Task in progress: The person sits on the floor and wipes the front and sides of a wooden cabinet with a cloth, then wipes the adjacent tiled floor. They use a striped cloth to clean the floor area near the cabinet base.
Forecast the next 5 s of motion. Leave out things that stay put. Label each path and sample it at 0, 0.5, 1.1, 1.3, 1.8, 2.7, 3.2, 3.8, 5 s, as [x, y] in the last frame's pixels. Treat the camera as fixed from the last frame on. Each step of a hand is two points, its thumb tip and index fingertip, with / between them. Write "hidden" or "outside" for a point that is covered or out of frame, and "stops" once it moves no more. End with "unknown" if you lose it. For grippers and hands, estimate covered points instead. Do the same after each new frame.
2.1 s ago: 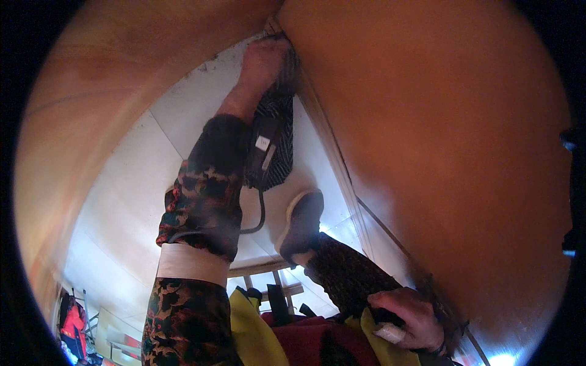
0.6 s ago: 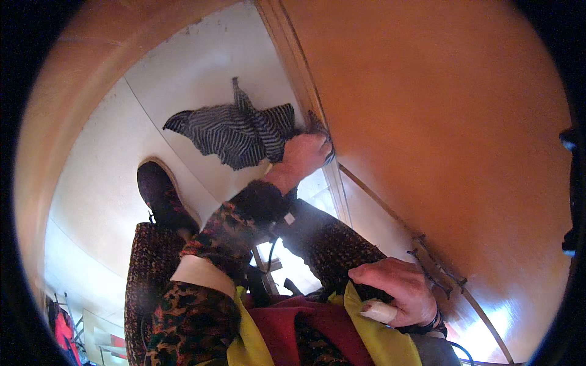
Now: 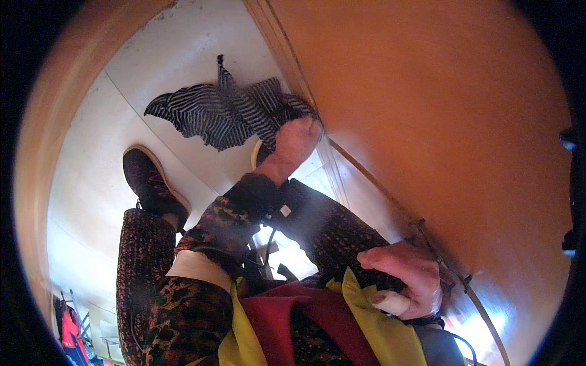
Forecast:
dark striped cloth: [231, 111] [241, 141] [250, 104] [244, 101] [248, 99] [212, 60] [247, 107] [249, 110] [306, 152]
left hand: [317, 122]/[307, 128] [313, 167]/[306, 168] [249, 122]/[242, 95] [255, 136]/[247, 114] [289, 91]/[272, 78] [251, 31]/[245, 17] [296, 96]/[280, 74] [293, 104]/[287, 84] [300, 128]/[314, 128]
right hand: [366, 307]/[367, 263] [335, 325]/[333, 296] [359, 333]/[360, 302] [357, 338]/[359, 305] [356, 335]/[356, 296] [359, 338]/[358, 302] [361, 336]/[359, 301] [361, 342]/[361, 299] [365, 332]/[361, 298]

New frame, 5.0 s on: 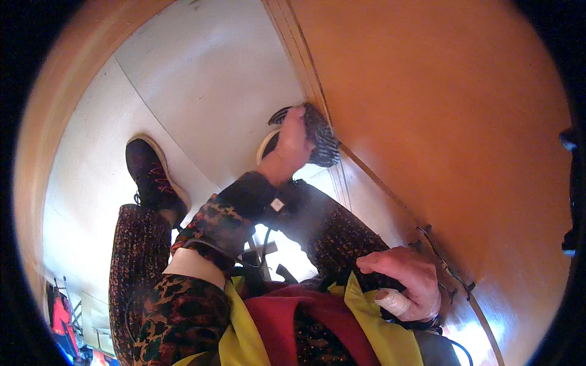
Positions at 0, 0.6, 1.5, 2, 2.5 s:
dark striped cloth: [313, 135] [277, 78] [256, 105] [68, 226] [76, 248]
left hand: [308, 112]/[322, 114] [310, 83]/[286, 57] [257, 81]/[259, 83] [35, 216]/[42, 193] [68, 263]/[65, 255]
right hand: [369, 301]/[366, 262] [380, 286]/[371, 253] [378, 191]/[368, 166] [365, 162]/[370, 122] [308, 239]/[326, 177]

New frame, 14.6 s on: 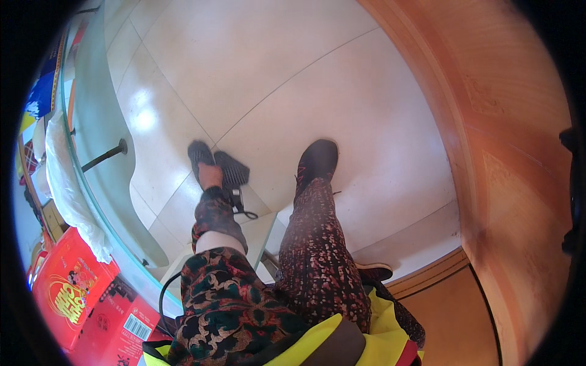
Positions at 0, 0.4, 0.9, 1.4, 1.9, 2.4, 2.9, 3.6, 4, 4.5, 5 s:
dark striped cloth: [220, 165] [218, 127] [303, 63] [390, 85] [376, 84] [426, 179] [406, 133] [418, 163] [437, 203] [434, 192] [436, 230]
left hand: [212, 163]/[206, 162] [201, 130]/[195, 120] [321, 71]/[310, 51] [333, 52]/[323, 39] [327, 134]/[325, 134] [325, 133]/[324, 132] [325, 138]/[327, 146] [318, 133]/[317, 140] [314, 131]/[314, 138] [314, 129]/[311, 137] [308, 130]/[304, 133]

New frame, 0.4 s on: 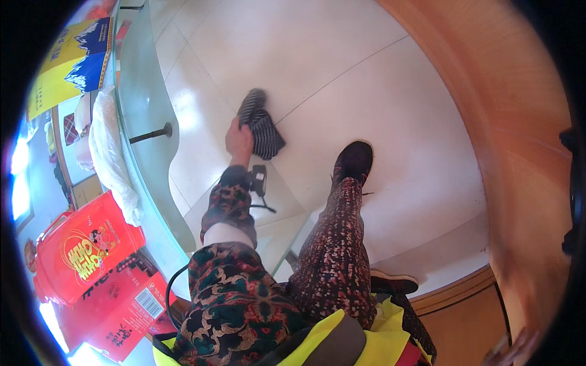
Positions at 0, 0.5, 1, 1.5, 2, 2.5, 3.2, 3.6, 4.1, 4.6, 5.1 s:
dark striped cloth: [260, 126] [341, 70] [419, 90] [408, 91] [457, 189] [438, 140] [449, 171] [467, 215] [464, 203] [465, 245] [472, 243]
left hand: [244, 128]/[238, 119] [358, 79]/[347, 61] [367, 59]/[358, 48] [363, 138]/[361, 139] [361, 137]/[360, 137] [361, 142]/[362, 150] [355, 137]/[353, 145] [351, 135]/[350, 143] [351, 133]/[348, 141] [345, 133]/[341, 137] [326, 127]/[325, 127]

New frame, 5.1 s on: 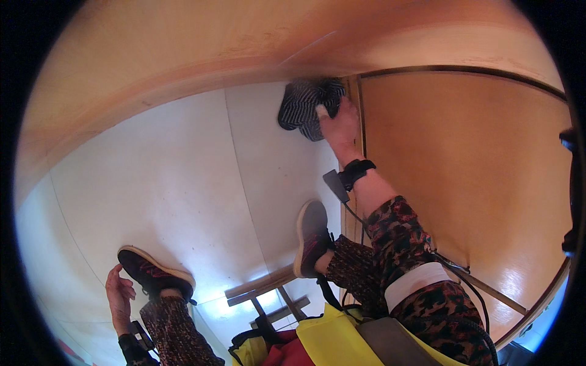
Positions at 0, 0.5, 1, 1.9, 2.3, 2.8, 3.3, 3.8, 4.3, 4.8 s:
dark striped cloth: [309, 106] [311, 107] [315, 109] [314, 130] [320, 139] [310, 127] [311, 128] [312, 114] [313, 118] [312, 119]
left hand: [112, 270]/[119, 264] [104, 273]/[110, 266] [107, 275]/[111, 269] [128, 262]/[139, 266] stops
right hand: [320, 108]/[342, 99] [320, 89]/[327, 83] [327, 91]/[333, 84] [326, 110]/[333, 107] [332, 120]/[338, 112] [319, 111]/[329, 99] [314, 101]/[329, 92] [324, 82]/[326, 81] stops

